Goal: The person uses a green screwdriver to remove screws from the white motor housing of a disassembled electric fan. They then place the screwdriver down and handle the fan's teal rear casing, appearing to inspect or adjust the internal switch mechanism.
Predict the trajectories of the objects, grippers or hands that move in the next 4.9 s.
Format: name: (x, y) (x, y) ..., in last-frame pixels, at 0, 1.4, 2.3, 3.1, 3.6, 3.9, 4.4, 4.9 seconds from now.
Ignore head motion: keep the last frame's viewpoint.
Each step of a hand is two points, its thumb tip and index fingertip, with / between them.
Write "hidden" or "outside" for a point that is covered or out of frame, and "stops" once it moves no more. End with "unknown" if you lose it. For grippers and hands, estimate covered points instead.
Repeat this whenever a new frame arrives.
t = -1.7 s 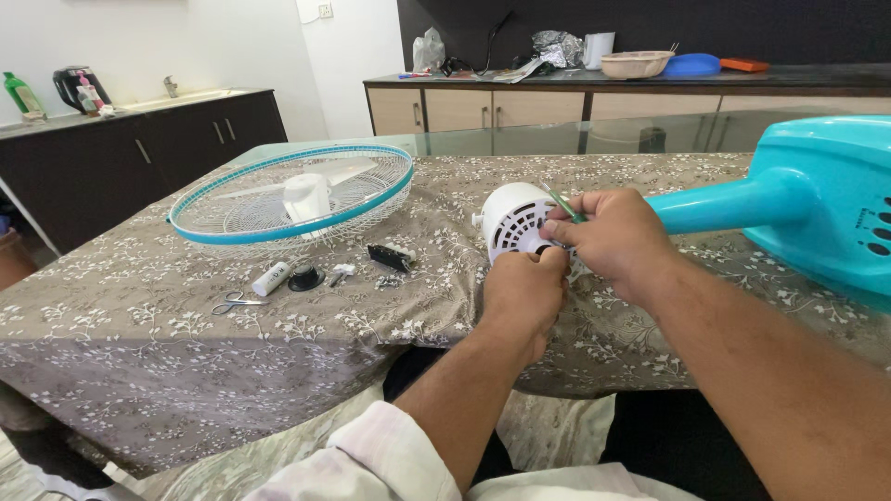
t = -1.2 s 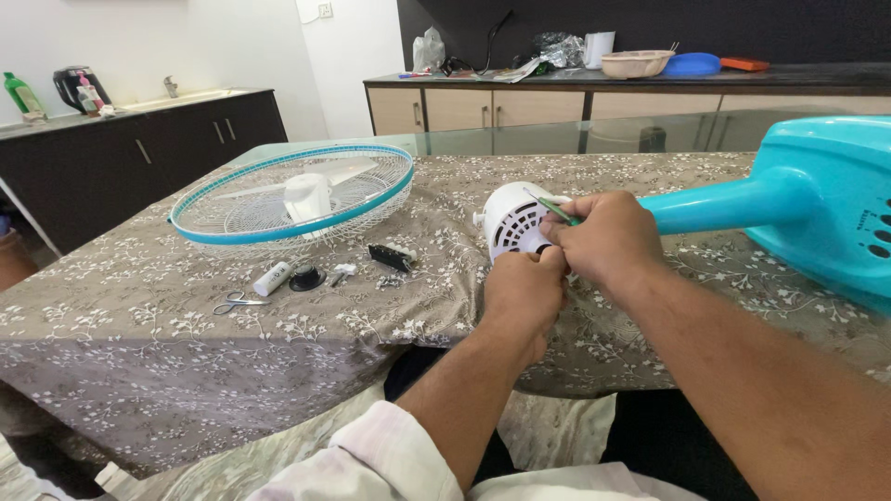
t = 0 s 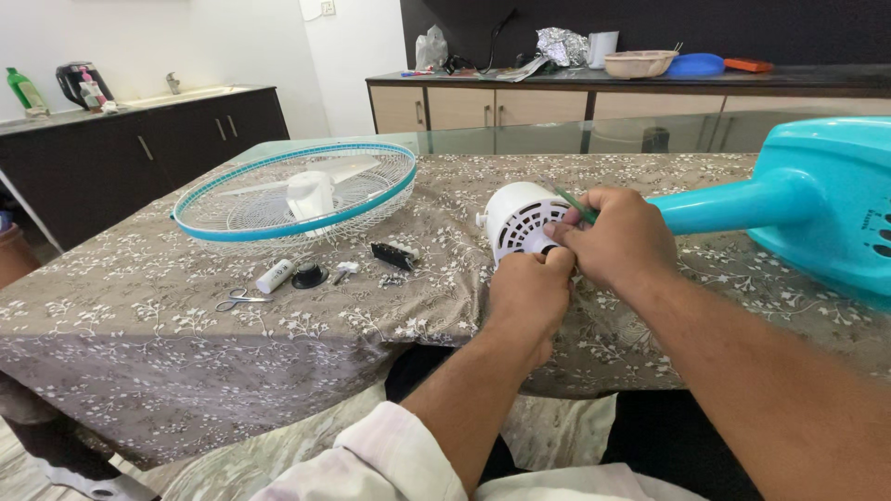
green screwdriver: (576, 206) (574, 250) (583, 260) (577, 254) stops
left hand: (564, 253)/(570, 286) (568, 259)/(576, 292) (570, 269)/(575, 302) stops
right hand: (546, 235)/(574, 233) (579, 271)/(577, 247) (584, 250)/(590, 265) (585, 258)/(583, 272) (583, 255)/(592, 262) (587, 250)/(598, 247) (583, 237)/(600, 238) (587, 261)/(593, 255)

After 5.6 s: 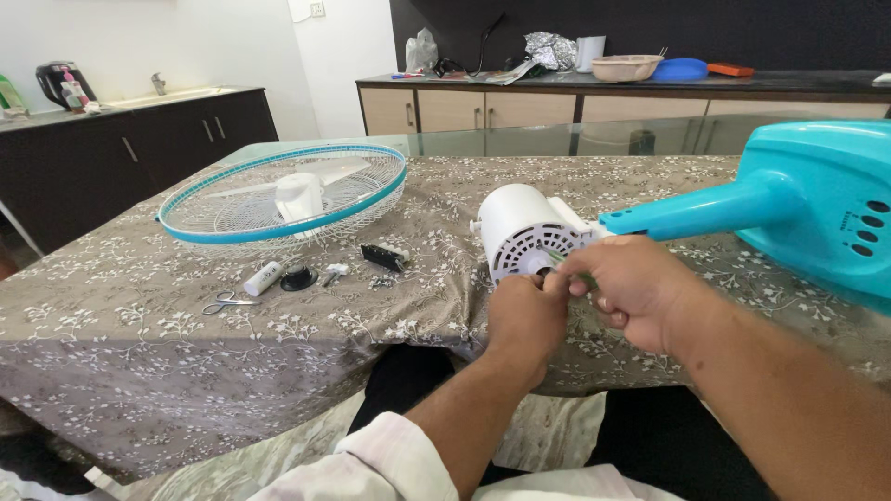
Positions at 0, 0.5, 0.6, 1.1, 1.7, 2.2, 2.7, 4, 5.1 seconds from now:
green screwdriver: (565, 262) (563, 257) (566, 262) (573, 268) (562, 262) (572, 277) (589, 283) (593, 292) (590, 299)
right hand: (562, 264)/(567, 272) (570, 253)/(585, 266) (574, 250)/(574, 267) (575, 268)/(578, 276) (572, 266)/(569, 286) (578, 267)/(579, 286) (602, 293)/(596, 300) (593, 285)/(594, 295) (594, 285)/(581, 293)

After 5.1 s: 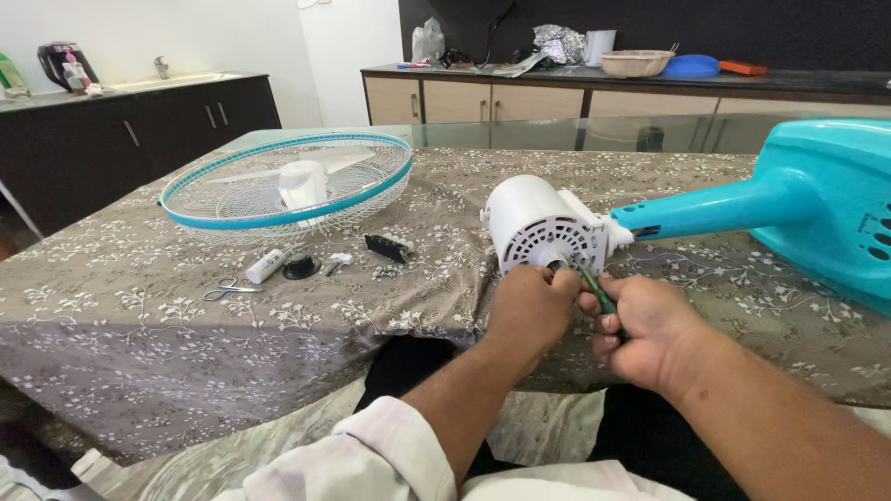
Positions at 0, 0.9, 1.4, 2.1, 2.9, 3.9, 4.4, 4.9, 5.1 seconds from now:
green screwdriver: (597, 291) (595, 285) (603, 298) (584, 270) (594, 273) (571, 248) stops
right hand: (602, 277)/(588, 285) (590, 277)/(593, 285) (604, 278)/(594, 290) (588, 268)/(592, 275) (600, 262)/(601, 283) (586, 262)/(588, 266) (588, 262)/(589, 266) (583, 256)/(595, 267) (582, 263)/(594, 274)

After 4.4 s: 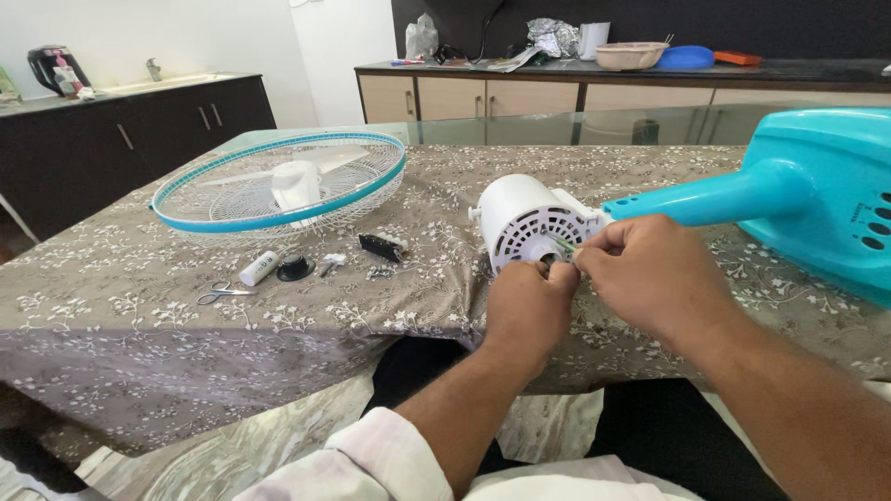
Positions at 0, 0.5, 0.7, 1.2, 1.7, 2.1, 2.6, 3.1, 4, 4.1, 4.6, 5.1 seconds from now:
green screwdriver: (568, 245) (562, 247) (567, 248) (566, 250) (579, 256) (639, 215) (599, 210) (592, 201) (608, 153) (651, 171) (822, 178) (811, 124)
teal fan body with white motor housing: (714, 199) (713, 200) (714, 201) (713, 201) (716, 199) (722, 194) (718, 197) (717, 194) (718, 177) (718, 168) (714, 142) (718, 87)
left hand: (568, 267)/(562, 296) (568, 270)/(562, 301) (567, 269)/(561, 299) (570, 273)/(560, 303) (567, 269)/(559, 295) (562, 238)/(567, 270) (556, 217)/(567, 252) (530, 183)/(560, 260) (523, 178)/(485, 187) (520, 176)/(482, 182) (487, 142)/(491, 151) (496, 126)/(485, 124)
right hand: (584, 257)/(586, 261) (579, 251)/(591, 262) (578, 258)/(591, 269) (578, 259)/(589, 262) (586, 235)/(584, 248) (593, 242)/(629, 259) (567, 250)/(594, 232) (566, 227)/(592, 229) (547, 194)/(590, 185) (586, 184)/(630, 184) (774, 138)/(771, 154) (780, 99)/(766, 111)

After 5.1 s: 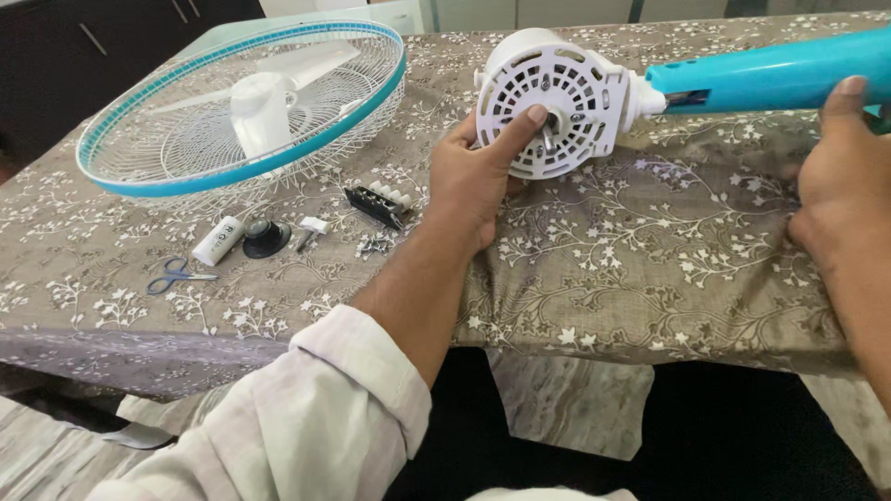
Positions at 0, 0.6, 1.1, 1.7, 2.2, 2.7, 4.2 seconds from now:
green screwdriver: (884, 118) (713, 148) (569, 243) (448, 245) (395, 267) (350, 282) (350, 282)
teal fan body with white motor housing: (787, 75) (760, 106) (724, 178) (724, 178) (724, 178) (724, 178) (701, 174)
black switch block with white buttons: (377, 206) (377, 206) (377, 206) (377, 206) (377, 206) (420, 247) (706, 205)
left hand: (537, 117)/(524, 115) (527, 162)/(466, 112) (561, 213)/(562, 201) (430, 254)/(426, 264) (385, 276)/(363, 262) (447, 257)/(425, 227) (520, 245)/(501, 238)
right hand: (849, 91)/(830, 104) (685, 163)/(712, 167) (550, 261)/(571, 244) (523, 284)/(548, 257) (518, 288)/(544, 291) (500, 284)/(527, 285) (670, 215)/(687, 202)

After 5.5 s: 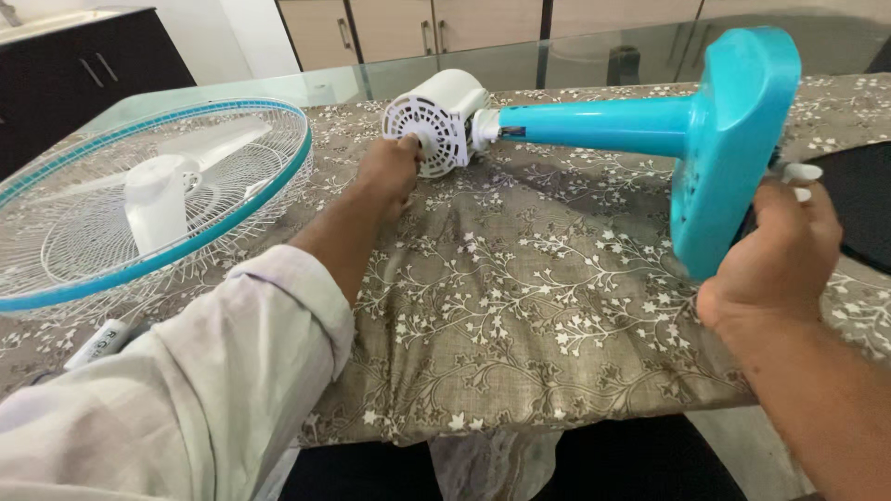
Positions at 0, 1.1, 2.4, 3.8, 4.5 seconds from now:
teal fan body with white motor housing: (620, 127) (576, 140) (597, 203) (591, 171) (591, 167)
black switch block with white buttons: (791, 178) (649, 214) (702, 236) (578, 190) (575, 183)
left hand: (414, 137)/(422, 153) (644, 241)/(591, 172) (555, 273)/(535, 250) (538, 249)/(525, 219) (541, 250)/(526, 220)
right hand: (767, 177)/(759, 168) (631, 229)/(660, 208) (704, 230)/(707, 241) (566, 212)/(605, 181) (552, 199)/(597, 179)

